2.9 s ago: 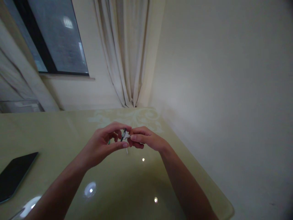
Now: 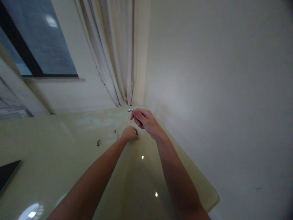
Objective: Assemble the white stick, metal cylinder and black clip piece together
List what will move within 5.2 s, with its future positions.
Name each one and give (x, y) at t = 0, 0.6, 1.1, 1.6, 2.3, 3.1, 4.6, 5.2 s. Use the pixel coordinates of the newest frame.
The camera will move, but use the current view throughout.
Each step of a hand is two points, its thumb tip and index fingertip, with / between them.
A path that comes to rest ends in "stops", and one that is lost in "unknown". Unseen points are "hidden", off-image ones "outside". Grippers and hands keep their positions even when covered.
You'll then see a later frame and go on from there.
black and silver razor handle: (136, 116) (131, 116) (127, 123) (125, 125) (124, 127) (115, 127) stops
green-striped razor cartridge: (98, 143) (98, 143) (98, 143) (109, 130) (107, 131) (95, 127) (91, 128) (93, 129)
right hand: (133, 109)/(131, 119) (128, 112)/(127, 122) (119, 123)/(122, 129) (114, 127)/(116, 132) (113, 128)/(113, 132) (112, 127)/(112, 138) (108, 131)/(117, 139) (108, 132)/(117, 140)

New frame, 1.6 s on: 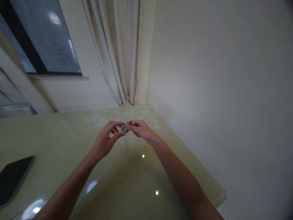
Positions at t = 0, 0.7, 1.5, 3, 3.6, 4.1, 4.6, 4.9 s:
black and silver razor handle: (134, 124) (134, 126) (127, 126) (126, 127) (127, 128) (128, 127) stops
green-striped razor cartridge: (124, 128) (125, 129) (118, 125) (118, 126) (118, 127) stops
left hand: (124, 131)/(124, 125) (127, 133)/(125, 124) (118, 130)/(120, 121) (120, 131)/(121, 121) (121, 133)/(120, 122) (122, 133)/(121, 122) stops
right hand: (124, 125)/(125, 130) (125, 127)/(124, 131) (125, 125)/(124, 136) (123, 129)/(129, 138) (122, 130)/(129, 138) (123, 129)/(131, 137) (123, 131)/(125, 138) (122, 130)/(124, 137)

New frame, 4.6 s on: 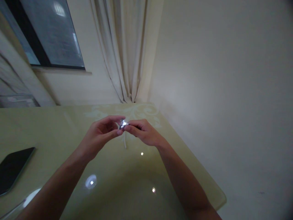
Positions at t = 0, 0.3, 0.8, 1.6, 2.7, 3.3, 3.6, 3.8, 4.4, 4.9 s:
black and silver razor handle: (131, 125) (132, 126) (132, 125) (133, 125) (153, 120) (154, 132) (154, 131) (156, 133) (156, 133) hidden
dark razor cartridge: hidden hidden hidden hidden (143, 131) (143, 131) (143, 131) (143, 131) (140, 130) (134, 124)
green-striped razor cartridge: (121, 124) (122, 125) (122, 125) (123, 124) (147, 118) (150, 125) (150, 125) (150, 125) (151, 125) hidden
white toothbrush: (125, 137) (125, 137) (125, 137) (125, 137) (125, 137) (130, 134) (139, 127) (146, 122) (162, 117) (153, 120)
left hand: (123, 131)/(124, 119) (124, 132)/(124, 119) (125, 131)/(125, 119) (126, 131)/(126, 118) (127, 138)/(120, 145) (124, 140)/(120, 146) (131, 136)/(125, 142) (137, 131)/(132, 137) (142, 133)/(141, 129) (135, 126)/(134, 120)
right hand: (124, 128)/(126, 135) (124, 127)/(125, 135) (125, 127)/(127, 134) (126, 127)/(125, 132) (150, 121)/(149, 121) (151, 127)/(151, 129) (151, 127)/(151, 128) (144, 118)/(145, 125) (149, 116)/(149, 122) (138, 122)/(138, 127)

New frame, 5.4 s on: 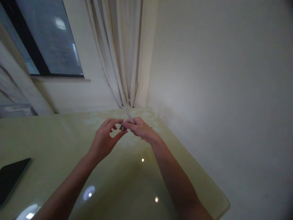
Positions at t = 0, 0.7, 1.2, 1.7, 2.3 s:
white toothbrush: (131, 119) (135, 121) (136, 122) stops
left hand: (125, 129)/(123, 121) (127, 130)/(123, 123) (128, 131)/(124, 122) (123, 130)/(123, 128) (127, 133)/(126, 124)
right hand: (121, 123)/(122, 130) (124, 124)/(123, 130) (126, 126)/(125, 131) (127, 127)/(129, 130) (127, 127)/(130, 130)

